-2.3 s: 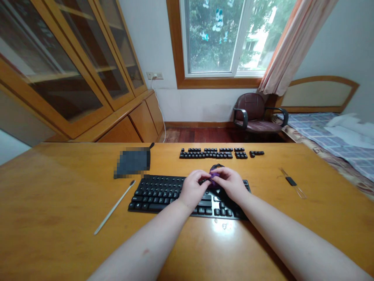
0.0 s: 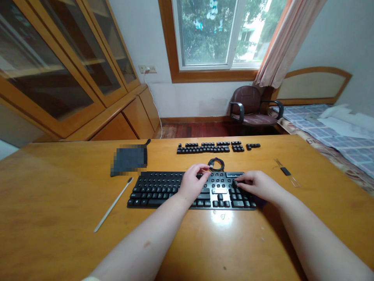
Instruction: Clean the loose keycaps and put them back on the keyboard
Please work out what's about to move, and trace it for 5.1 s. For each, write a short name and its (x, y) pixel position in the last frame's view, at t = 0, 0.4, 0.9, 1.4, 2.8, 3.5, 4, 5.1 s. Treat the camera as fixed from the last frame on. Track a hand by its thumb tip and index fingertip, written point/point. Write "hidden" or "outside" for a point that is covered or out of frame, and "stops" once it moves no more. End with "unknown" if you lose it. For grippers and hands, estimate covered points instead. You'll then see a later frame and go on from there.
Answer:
purple cleaning cloth: hidden hidden hidden (252, 175) (247, 181) (247, 179) (220, 170) (213, 177)
black keycap: (249, 148) (249, 148) (249, 148) (249, 148) hidden (207, 170) (212, 178) (209, 172)
left hand: (208, 173)/(209, 169) (208, 173)/(209, 169) (207, 172)/(209, 169) (207, 173)/(209, 169) (213, 177)/(215, 169) (208, 172)/(210, 168) (215, 183)/(215, 175) (207, 174)/(208, 173)
right hand: (239, 185)/(235, 183) (239, 187)/(236, 184) (234, 184)/(242, 180) (252, 159)/(255, 155) (213, 178)/(210, 174) (215, 174)/(218, 179) (221, 162)/(219, 161) (212, 176)/(212, 171)

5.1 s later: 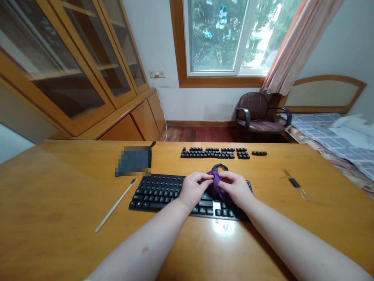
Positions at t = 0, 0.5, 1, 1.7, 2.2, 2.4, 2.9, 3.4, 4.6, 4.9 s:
right hand: (216, 183)/(216, 177) (218, 181)/(215, 178) (219, 176)/(217, 178) (217, 179)/(217, 178) (218, 180)/(215, 176) (218, 182)/(216, 179) (217, 181)/(216, 179) (220, 177)/(218, 177) (215, 182)/(220, 184) (215, 182)/(219, 184)

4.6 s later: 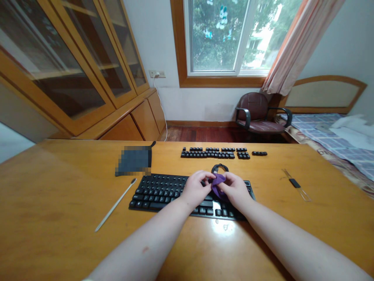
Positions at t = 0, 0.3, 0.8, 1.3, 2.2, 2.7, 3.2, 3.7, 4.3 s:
purple cleaning cloth: (218, 184) (217, 184) (220, 182) (225, 187) (225, 194) (231, 185) (275, 204) (267, 222) (268, 228)
black keycap: hidden hidden hidden (215, 178) (215, 178) (223, 172) (256, 176) (236, 192) (234, 193)
right hand: (215, 182)/(220, 184) (214, 182)/(218, 184) (219, 176)/(217, 174) (227, 182)/(223, 175) (219, 178)/(216, 177) (225, 174)/(224, 170) (259, 186)/(258, 177) (240, 195)/(238, 191) (239, 195)/(235, 192)

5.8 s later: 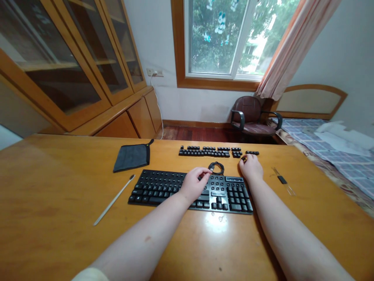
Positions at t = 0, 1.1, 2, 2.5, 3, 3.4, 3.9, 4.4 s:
purple cleaning cloth: hidden (245, 192) (230, 184) (228, 184) (226, 185) (216, 185) stops
black keycap: (244, 158) hidden (212, 170) stops
right hand: (243, 160)/(244, 156) (214, 180)/(213, 176) (218, 174)/(216, 169) (214, 177)/(212, 171) (213, 178)/(211, 171) (215, 176)/(215, 176) (215, 174)/(214, 175) (217, 173)/(216, 173)

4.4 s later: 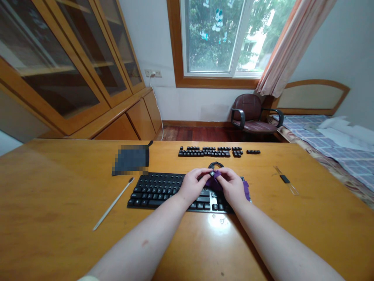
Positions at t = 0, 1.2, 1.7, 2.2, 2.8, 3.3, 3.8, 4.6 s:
purple cleaning cloth: (217, 184) (218, 184) (217, 183) (217, 184) (217, 184) (220, 185) (222, 184) (233, 186)
left hand: (209, 176)/(212, 171) (213, 182)/(211, 175) (211, 180)/(212, 176) (210, 180)/(212, 176) (211, 181)/(213, 175) (211, 178)/(215, 172) (209, 177)/(212, 171) (208, 176)/(210, 169)
right hand: (217, 174)/(216, 174) (215, 176)/(214, 177) (211, 180)/(212, 174) (215, 177)/(210, 177) (215, 176)/(210, 175) (224, 179)/(215, 174) (229, 175)/(220, 180) (214, 177)/(212, 171)

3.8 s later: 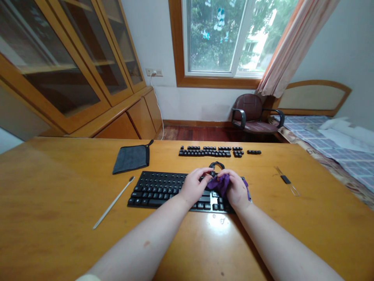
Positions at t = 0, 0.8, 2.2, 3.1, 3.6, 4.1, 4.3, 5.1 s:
purple cleaning cloth: (222, 184) (234, 186) (240, 187) (273, 209) (273, 208) (275, 208) (275, 208) (271, 207)
black keycap: (213, 174) (212, 172) (250, 164) (224, 188) stops
right hand: (230, 175)/(221, 180) (215, 176)/(213, 170) (250, 168)/(253, 162) (227, 190)/(223, 186) (227, 190)/(224, 186) (228, 191)/(225, 188) (227, 191)/(224, 187) (223, 188)/(225, 189)

